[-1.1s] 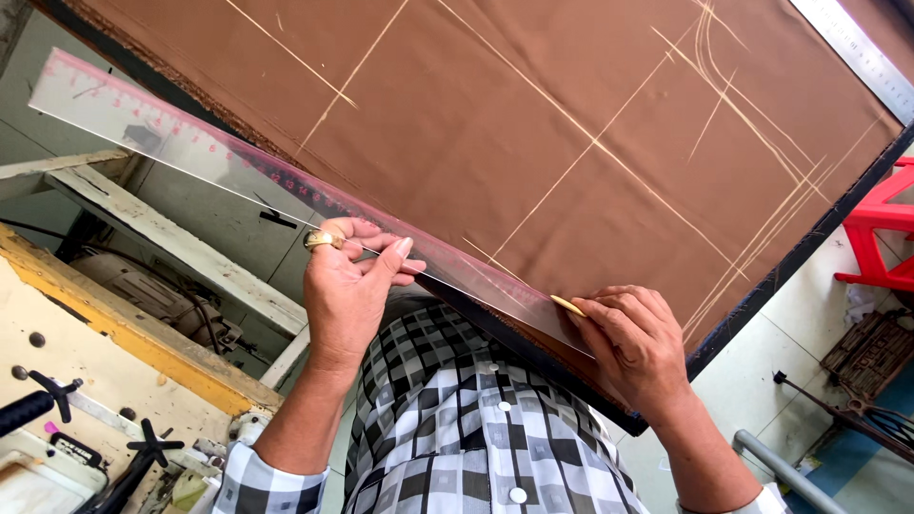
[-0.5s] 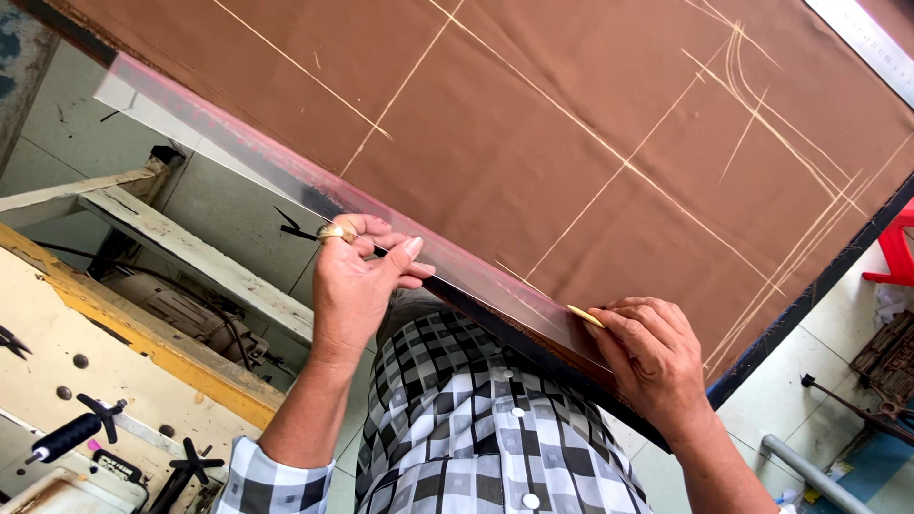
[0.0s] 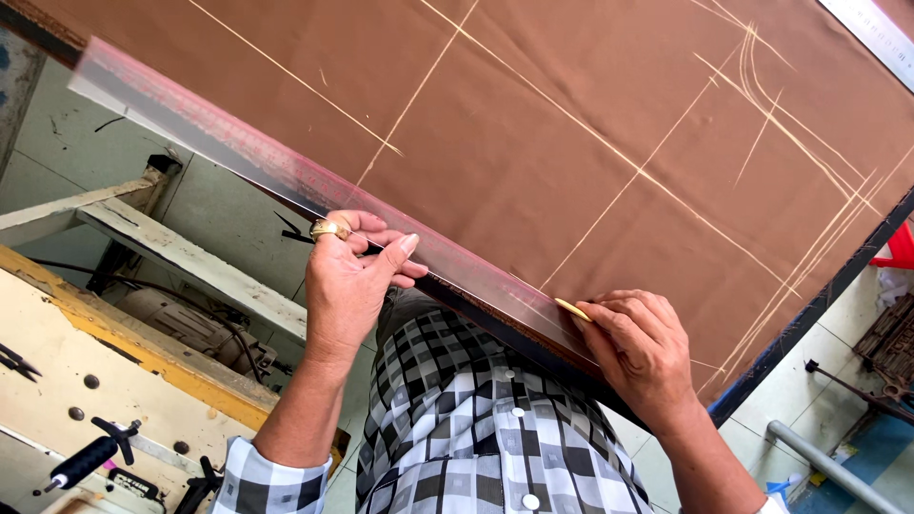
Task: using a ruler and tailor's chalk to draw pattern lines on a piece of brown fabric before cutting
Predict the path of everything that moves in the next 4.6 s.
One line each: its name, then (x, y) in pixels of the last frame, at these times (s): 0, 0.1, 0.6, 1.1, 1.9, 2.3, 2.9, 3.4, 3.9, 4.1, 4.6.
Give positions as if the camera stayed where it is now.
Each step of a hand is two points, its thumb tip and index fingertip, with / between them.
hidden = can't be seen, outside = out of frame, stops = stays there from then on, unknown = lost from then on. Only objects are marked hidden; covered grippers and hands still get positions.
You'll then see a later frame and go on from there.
clear pink plastic ruler: (336, 211) (315, 190) (302, 154) (282, 128) (257, 81) (238, 52) outside outside outside outside outside
yellow tailor's chalk: (573, 310) (577, 312) (549, 291) (553, 294) (519, 264) (485, 228) (450, 196) (414, 160) (378, 128) (354, 106) (360, 11)
left hand: (405, 233)/(374, 223) (393, 222)/(364, 212) (371, 189)/(344, 180) (352, 164)/(320, 151) (307, 110)/(276, 99) (291, 89)/(260, 75) (229, 32)/(201, 27) (194, 13)/(167, 10) outside outside outside
right hand: (580, 318)/(583, 308) (584, 319)/(585, 310) (554, 302)/(557, 290) (561, 302)/(563, 294) (523, 272)/(526, 265) (489, 235)/(492, 225) (454, 204)/(457, 195) (418, 165)/(422, 159) (382, 134)/(386, 127) (357, 110)/(361, 106) (359, 21)/(362, 30)

